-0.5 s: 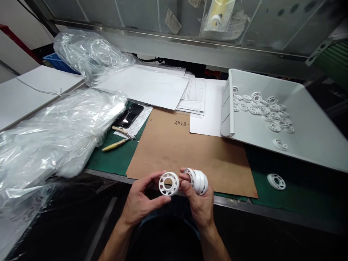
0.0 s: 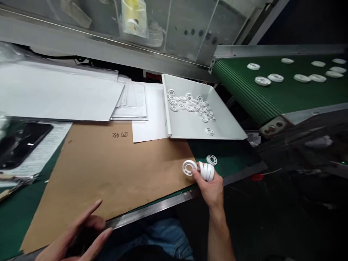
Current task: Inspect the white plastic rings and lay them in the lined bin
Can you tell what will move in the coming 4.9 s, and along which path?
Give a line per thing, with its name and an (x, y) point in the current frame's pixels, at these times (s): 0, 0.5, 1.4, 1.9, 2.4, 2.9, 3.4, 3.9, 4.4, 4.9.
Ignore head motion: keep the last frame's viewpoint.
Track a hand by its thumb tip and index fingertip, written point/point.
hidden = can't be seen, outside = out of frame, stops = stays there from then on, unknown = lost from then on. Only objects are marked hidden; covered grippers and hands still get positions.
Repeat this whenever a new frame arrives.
white plastic ring: (189, 167) (206, 164) stops
white plastic ring: hidden hidden (109, 236) (105, 240) (104, 239) (105, 245) (107, 251) (107, 246) (109, 237) (109, 238)
stack of white plastic rings: (206, 171) (155, 201) (138, 221) (137, 223) (134, 227) (134, 226) (143, 224) (139, 230) (142, 216) (138, 217)
right hand: (191, 169)/(195, 167) (141, 217)/(140, 207) (118, 239)/(115, 233) (117, 234)/(115, 259) (117, 238)/(112, 241) (117, 236)/(114, 249) (120, 243)/(116, 243) (113, 257)/(105, 253) (121, 231)/(117, 239) (119, 228)/(113, 229)

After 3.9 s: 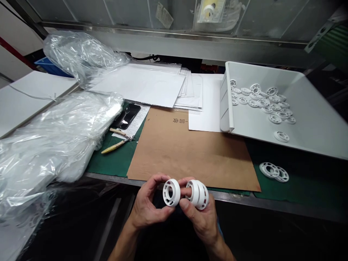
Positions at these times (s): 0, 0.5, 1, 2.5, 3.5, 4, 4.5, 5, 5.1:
white plastic ring: (171, 193) (172, 188) (172, 188) (166, 187) (164, 187) (161, 186) (164, 189) (167, 192) (167, 193)
stack of white plastic rings: (198, 194) (197, 186) (193, 185) (188, 191) (194, 185) (201, 185) (197, 191) stops
left hand: (173, 206)/(169, 182) (174, 203)/(170, 180) (173, 199)/(170, 182) (167, 190)/(168, 185) (164, 191)/(166, 185) (156, 188)/(167, 188) (159, 201)/(167, 176) (167, 203)/(162, 185) (167, 203)/(163, 185)
right hand: (180, 201)/(174, 196) (183, 188)/(178, 192) (180, 186)/(174, 185) (177, 191)/(171, 192) (174, 190)/(173, 190) (184, 183)/(182, 191) (178, 190)/(176, 192) (179, 193)/(176, 190) (178, 193)/(175, 191)

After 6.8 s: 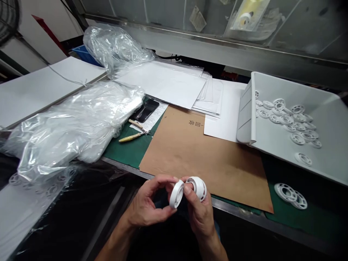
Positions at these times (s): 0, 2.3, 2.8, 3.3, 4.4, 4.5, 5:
white plastic ring: (176, 194) (49, 219) (61, 209) hidden hidden hidden hidden
stack of white plastic rings: (196, 188) hidden hidden (144, 197) (226, 184) (225, 184) (221, 180)
left hand: (174, 208)/(178, 183) (52, 226)/(50, 205) (66, 210)/(61, 210) (60, 214)/(57, 220) (191, 186)/(206, 176) (192, 188)/(206, 178) (194, 189)/(207, 180)

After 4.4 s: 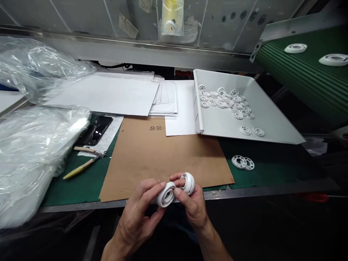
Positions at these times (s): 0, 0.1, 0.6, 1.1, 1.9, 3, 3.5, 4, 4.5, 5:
white plastic ring: (167, 194) (167, 196) (168, 194) (168, 192) (166, 199) (162, 202) (161, 200) (162, 201) (157, 201) (162, 202)
stack of white plastic rings: (188, 183) (187, 184) (184, 181) (177, 180) (187, 182) (186, 189) (186, 187) (181, 186) (188, 187) (180, 186)
left hand: (158, 200)/(166, 185) (159, 202)/(166, 187) (161, 201)/(168, 188) (162, 199)/(171, 190) (161, 205)/(165, 191) (156, 193)/(152, 172) (161, 208)/(161, 191) (162, 206)/(162, 195) (159, 206)/(153, 194) (160, 207)/(160, 197)
right hand: (174, 191)/(169, 189) (174, 191)/(169, 190) (161, 204)/(168, 179) (163, 202)/(163, 185) (173, 183)/(172, 187) (169, 196)/(167, 190) (168, 195)/(166, 189) (164, 189)/(162, 193) (173, 186)/(172, 196) (159, 192)/(162, 192)

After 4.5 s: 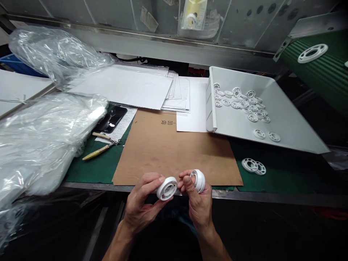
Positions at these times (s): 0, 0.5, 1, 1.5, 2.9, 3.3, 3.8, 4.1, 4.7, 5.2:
stack of white plastic rings: (197, 181) (189, 178) (190, 181) (190, 185) (187, 187) (187, 187) (187, 186) (188, 187) (191, 183) (187, 181)
left hand: (168, 194)/(165, 181) (169, 195)/(171, 185) (173, 208)/(165, 185) (174, 211)/(165, 185) (164, 186)/(162, 190) (164, 185)/(162, 189) (165, 184)/(163, 188) (163, 181)/(162, 192) (166, 191)/(170, 182) (173, 204)/(172, 175)
right hand: (183, 177)/(180, 187) (169, 181)/(171, 182) (176, 178)/(170, 182) (177, 181)/(172, 192) (169, 189)/(165, 189) (169, 189)/(164, 188) (169, 189)/(165, 188) (170, 191)/(165, 190) (176, 186)/(172, 186) (178, 181)/(175, 189)

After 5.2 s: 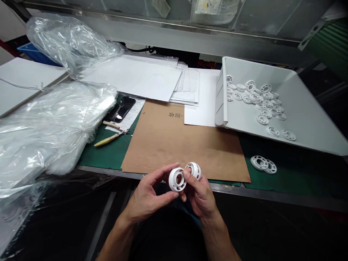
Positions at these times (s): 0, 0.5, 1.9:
left hand: (178, 192)/(179, 165) (176, 183)/(176, 165) (173, 188)/(169, 168)
right hand: (185, 171)/(181, 178) (185, 169)/(175, 182) (183, 174)/(178, 179)

